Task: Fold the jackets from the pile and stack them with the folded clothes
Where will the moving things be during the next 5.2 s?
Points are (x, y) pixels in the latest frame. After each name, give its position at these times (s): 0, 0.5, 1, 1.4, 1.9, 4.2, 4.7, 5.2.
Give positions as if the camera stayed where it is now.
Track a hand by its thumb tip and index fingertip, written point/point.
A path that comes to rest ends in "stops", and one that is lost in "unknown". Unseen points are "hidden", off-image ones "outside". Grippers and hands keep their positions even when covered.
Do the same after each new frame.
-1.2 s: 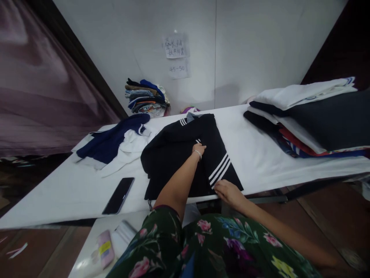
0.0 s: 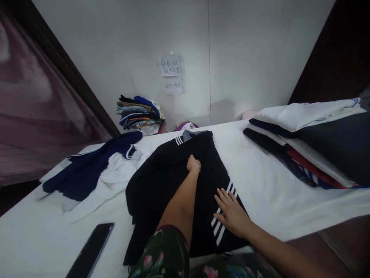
left hand: (198, 159)/(195, 156) (206, 158)/(202, 153) (205, 160)/(199, 154) (206, 160)/(199, 154) (199, 158)/(198, 154) (238, 240)/(232, 230) (242, 238)/(235, 225) (197, 159)/(198, 156)
right hand: (215, 216)/(213, 197) (213, 191)/(215, 177) (203, 150)/(206, 143) (204, 150)/(209, 144) (205, 165)/(209, 158) unknown

